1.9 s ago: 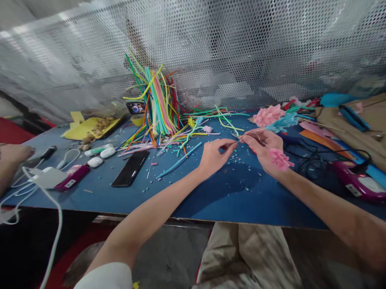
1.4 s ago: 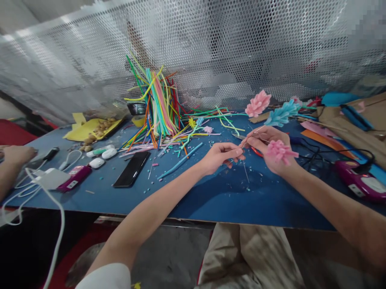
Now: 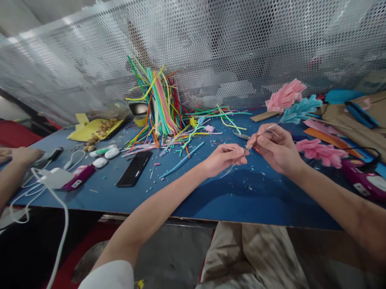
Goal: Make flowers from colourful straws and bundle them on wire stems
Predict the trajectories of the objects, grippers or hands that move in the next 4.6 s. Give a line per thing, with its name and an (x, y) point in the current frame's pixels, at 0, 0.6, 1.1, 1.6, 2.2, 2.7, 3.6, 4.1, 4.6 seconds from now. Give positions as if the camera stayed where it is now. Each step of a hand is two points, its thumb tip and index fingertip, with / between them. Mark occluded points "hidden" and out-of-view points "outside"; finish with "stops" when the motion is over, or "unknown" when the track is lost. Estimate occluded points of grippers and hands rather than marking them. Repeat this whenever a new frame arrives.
bunch of pink and blue straw flowers on wire stems: (288, 124) (290, 116) (282, 128) (280, 134) (281, 135) (289, 141) (286, 132) (290, 134) (286, 129)
left hand: (246, 152)/(246, 156) (233, 141)/(225, 128) (234, 146)/(242, 138) (233, 146)/(240, 141) (235, 146)/(240, 142) (242, 146)/(242, 145) (242, 152)/(241, 144) (240, 140)/(242, 147) (238, 146)/(236, 136)
right hand: (257, 139)/(260, 134) (263, 125)/(268, 125) (254, 132)/(258, 131) (246, 138)/(246, 138) (250, 135)/(247, 137) (253, 137)/(249, 137) (253, 131)/(250, 132) (254, 134)/(251, 134) (254, 130)/(253, 130)

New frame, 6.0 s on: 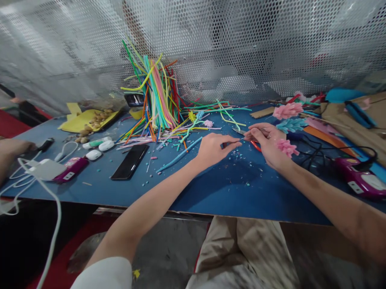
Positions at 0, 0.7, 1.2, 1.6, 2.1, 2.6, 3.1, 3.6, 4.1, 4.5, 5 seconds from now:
bunch of pink and blue straw flowers on wire stems: (282, 128) (284, 130) (282, 128) (284, 121) (275, 122) (274, 125) (274, 124) (271, 124) (275, 121) (288, 132) (286, 132)
left hand: (241, 144)/(239, 142) (233, 136)/(230, 128) (230, 140)/(236, 135) (231, 138)/(236, 135) (235, 140)/(238, 138) (236, 141)/(237, 139) (237, 144)/(237, 143) (237, 145)/(239, 144) (237, 146)/(239, 143) (238, 148)/(239, 143) (236, 144)/(238, 140)
right hand: (251, 128)/(250, 128) (253, 127)/(254, 129) (252, 127)/(253, 129) (249, 131)/(248, 130) (247, 134)/(246, 136) (244, 138)/(244, 139) (244, 141)/(244, 141) (244, 141)/(244, 142) (245, 141)/(245, 141) (246, 143)/(243, 143) (250, 134)/(245, 141)

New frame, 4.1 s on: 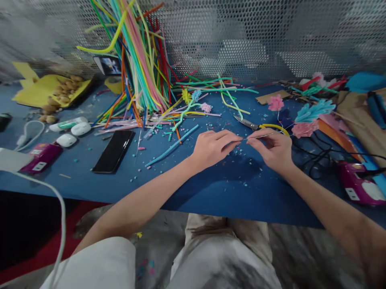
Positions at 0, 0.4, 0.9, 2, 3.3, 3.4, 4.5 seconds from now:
bunch of pink and blue straw flowers on wire stems: (291, 121) (304, 138) (301, 137) (319, 126) (307, 119) (302, 117) (299, 112)
left hand: (238, 144)/(241, 140) (239, 148)/(241, 141) (237, 143)/(240, 136) (250, 142)/(244, 148) (249, 145)/(246, 147) (247, 147)/(246, 147) (254, 156)/(257, 157)
right hand: (249, 140)/(249, 140) (249, 143)/(247, 143) (257, 134)/(249, 141) (285, 124)/(266, 124) (280, 119)/(272, 122) (275, 122)/(272, 124) (277, 123)/(276, 129)

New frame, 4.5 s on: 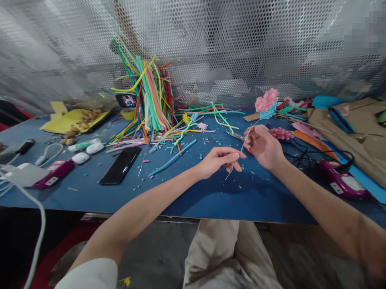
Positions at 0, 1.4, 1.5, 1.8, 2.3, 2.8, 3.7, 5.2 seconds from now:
bunch of pink and blue straw flowers on wire stems: (267, 119) (268, 121) (269, 121) (272, 122) (276, 123) (289, 125) (289, 114) (253, 118)
left hand: (240, 155)/(245, 158) (231, 148)/(232, 153) (230, 147)/(231, 151) (231, 147)/(230, 151) (234, 147)/(230, 151) (235, 149)/(232, 157) (237, 150)/(237, 149) (245, 153)/(243, 152)
right hand: (255, 129)/(255, 133) (235, 143)/(236, 138) (234, 144)/(236, 139) (235, 143)/(237, 141) (237, 140)/(237, 140) (243, 142)/(244, 140) (260, 124)/(253, 122) (246, 132)/(244, 132)

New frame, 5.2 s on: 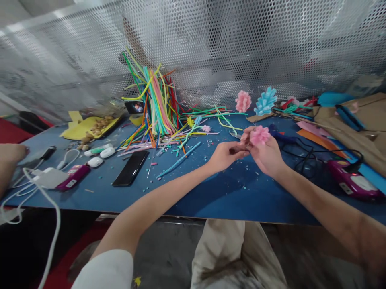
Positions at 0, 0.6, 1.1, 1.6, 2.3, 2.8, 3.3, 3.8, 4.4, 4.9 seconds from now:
bunch of pink and blue straw flowers on wire stems: (256, 119) (267, 128) (281, 140) (281, 148) (286, 132) (284, 124) (288, 125) (283, 127) (290, 146) (289, 129)
left hand: (249, 153)/(247, 152) (237, 151)/(237, 150) (231, 147)/(234, 147) (234, 146)/(236, 146) (233, 150)/(237, 145) (237, 142)/(235, 150) (234, 145)/(232, 134) (229, 147)/(237, 143) stops
right hand: (249, 133)/(247, 133) (243, 137)/(241, 139) (240, 139)/(240, 144) (239, 143)/(239, 146) (240, 142)/(247, 140) (242, 144)/(247, 141) (244, 138)/(250, 137) (240, 142)/(241, 140) (237, 145)/(240, 145) (239, 143)/(240, 144)

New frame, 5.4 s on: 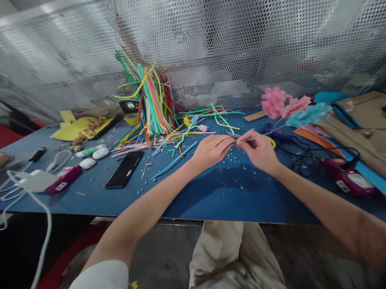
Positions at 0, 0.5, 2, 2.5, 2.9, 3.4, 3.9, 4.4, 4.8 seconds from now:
bunch of pink and blue straw flowers on wire stems: (282, 118) (279, 122) (288, 131) (287, 129) (287, 129) (289, 129) (291, 133) (295, 140) (294, 138)
left hand: (231, 148)/(236, 142) (236, 147)/(238, 147) (235, 149)/(234, 134) (237, 145)/(239, 145) (234, 152)/(237, 143) (236, 150)/(237, 143) (228, 132)/(233, 143) (229, 146)/(232, 139) (231, 144)/(235, 136)
right hand: (236, 142)/(238, 145) (238, 142)/(238, 145) (243, 136)/(243, 142) (240, 139)/(240, 142) (241, 137)/(243, 144) (242, 137)/(243, 141) (241, 138)/(242, 142) (240, 138)/(242, 138) (241, 136)/(243, 137)

